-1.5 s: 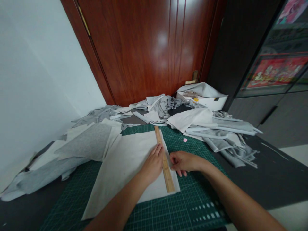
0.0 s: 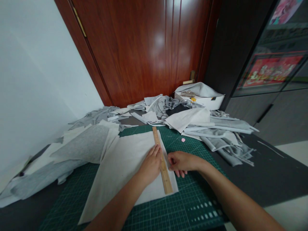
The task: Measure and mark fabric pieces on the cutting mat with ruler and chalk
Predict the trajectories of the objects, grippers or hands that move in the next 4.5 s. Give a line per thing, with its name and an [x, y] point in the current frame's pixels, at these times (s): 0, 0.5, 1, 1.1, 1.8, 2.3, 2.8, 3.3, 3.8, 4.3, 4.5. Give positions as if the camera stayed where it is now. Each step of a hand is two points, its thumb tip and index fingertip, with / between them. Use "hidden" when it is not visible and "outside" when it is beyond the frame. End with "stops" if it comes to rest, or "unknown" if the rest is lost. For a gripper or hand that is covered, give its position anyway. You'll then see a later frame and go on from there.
pink tailor's chalk: [183, 140] [183, 140] [183, 140] [183, 140] [182, 140] [182, 140] [172, 138] [165, 135] [159, 132] stops
right hand: [171, 170]/[172, 169] [172, 170]/[172, 169] [171, 170]/[172, 168] [171, 170]/[172, 169] [182, 140]/[181, 139] [183, 140]/[183, 139] [172, 137]/[172, 135] unknown

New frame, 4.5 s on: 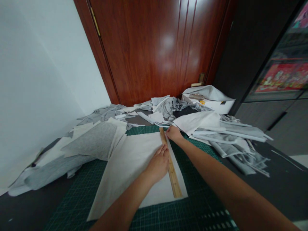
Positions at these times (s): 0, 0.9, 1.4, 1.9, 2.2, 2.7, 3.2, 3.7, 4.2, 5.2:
wooden ruler: [169, 162] [169, 161] [168, 161] [169, 162] [168, 161] [163, 161] [178, 163] [187, 168] [185, 167] [193, 170]
white rectangular fabric piece: [138, 167] [138, 167] [138, 167] [138, 167] [138, 167] [138, 166] [153, 167] [161, 170] [160, 169] [169, 172]
pink tailor's chalk: [166, 133] [175, 167] [189, 203] [184, 140] stops
left hand: [167, 159]/[171, 149] [166, 158]/[170, 149] [166, 158]/[169, 149] [167, 159]/[171, 151] [170, 159]/[170, 148] [168, 158]/[168, 148] [181, 164]/[183, 155] [190, 186]/[191, 167] [211, 208]/[206, 199] [142, 148]/[144, 142]
right hand: [167, 133]/[166, 136] [178, 166]/[176, 168] [188, 194]/[187, 197] [186, 138]/[184, 138] [182, 143]/[179, 143] [172, 149]/[172, 151] [187, 151]/[186, 152] [189, 139]/[190, 140] [189, 137]/[189, 138] [186, 141]/[186, 141]

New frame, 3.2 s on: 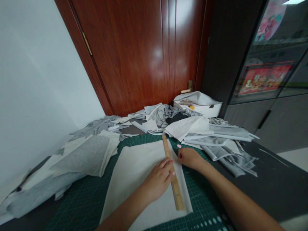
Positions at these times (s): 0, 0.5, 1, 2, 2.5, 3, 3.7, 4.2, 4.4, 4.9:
wooden ruler: [172, 172] [182, 176] [181, 176] [189, 177] [190, 179] [181, 184] [178, 178] [179, 177] [181, 177] [168, 178]
white rectangular fabric piece: [144, 180] [153, 182] [152, 181] [163, 182] [161, 186] [157, 187] stops
left hand: [174, 173]/[176, 163] [183, 196]/[184, 175] [206, 218]/[201, 209] [136, 160]/[139, 153] [138, 161]/[139, 153] [136, 161]/[138, 153] [128, 162]/[131, 154] [130, 163]/[132, 154] [132, 163]/[132, 154] [124, 160]/[127, 152]
right hand: [180, 158]/[180, 159] [182, 146]/[183, 146] [182, 144]/[183, 145] [180, 147]/[180, 148] [176, 151]/[177, 151] [167, 145]/[167, 148] [176, 145]/[177, 146] [170, 155]/[170, 151] [171, 155]/[171, 150] [160, 149]/[159, 152]

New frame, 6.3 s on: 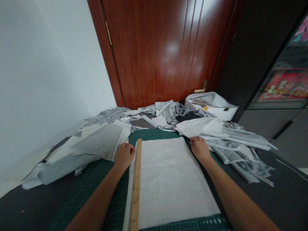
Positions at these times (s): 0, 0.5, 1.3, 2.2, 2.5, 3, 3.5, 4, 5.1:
pink tailor's chalk: hidden hidden hidden [162, 144] [162, 145] [162, 145] [162, 145] [162, 146] [159, 150]
left hand: [133, 149]/[133, 151] [133, 150]/[133, 151] [134, 149]/[136, 148] [143, 156]/[146, 147] [143, 157]/[146, 148] [142, 157]/[144, 149] [141, 157]/[143, 148] [141, 157]/[143, 148] [139, 154]/[143, 146]
right hand: [192, 142]/[191, 142] [186, 145]/[187, 146] [196, 143]/[194, 142] [161, 147]/[160, 145] [161, 147]/[161, 144] [161, 147]/[161, 144] [161, 147]/[161, 144] [161, 148]/[161, 144] [160, 149]/[159, 149]

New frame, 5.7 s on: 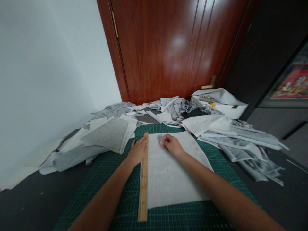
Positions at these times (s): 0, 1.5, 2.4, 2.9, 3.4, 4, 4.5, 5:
pink tailor's chalk: [162, 142] [150, 136] [150, 140] [149, 155] [149, 181] [148, 184] [149, 185] [150, 183]
right hand: [163, 142]/[162, 142] [151, 135]/[149, 136] [151, 140]/[150, 142] [151, 155]/[149, 156] [151, 182]/[148, 183] [150, 184]/[147, 186] [152, 186]/[148, 188] [153, 184]/[150, 184]

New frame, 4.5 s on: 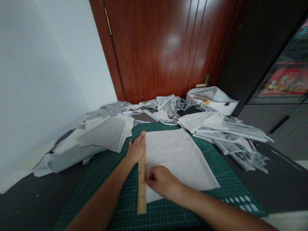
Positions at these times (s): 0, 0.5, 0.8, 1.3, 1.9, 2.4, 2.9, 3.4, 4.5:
wooden ruler: [142, 172] [142, 172] [142, 172] [142, 172] [143, 172] [143, 172] [142, 173] [141, 170] [126, 168]
pink tailor's chalk: [147, 181] [149, 179] [147, 181] [146, 179] [147, 180] [147, 177] [170, 149] [195, 138] hidden
left hand: [143, 144]/[146, 137] [143, 144]/[146, 137] [143, 144]/[146, 137] [143, 144]/[146, 137] [143, 144]/[146, 137] [143, 144]/[146, 137] [143, 143]/[146, 137] [141, 141]/[139, 136] [139, 142]/[139, 145]
right hand: [150, 182]/[146, 183] [151, 180]/[148, 180] [149, 180]/[146, 182] [150, 180]/[146, 182] [150, 178]/[147, 181] [150, 177]/[146, 179] [171, 148]/[171, 149] [197, 136]/[196, 138] [192, 141]/[190, 140]

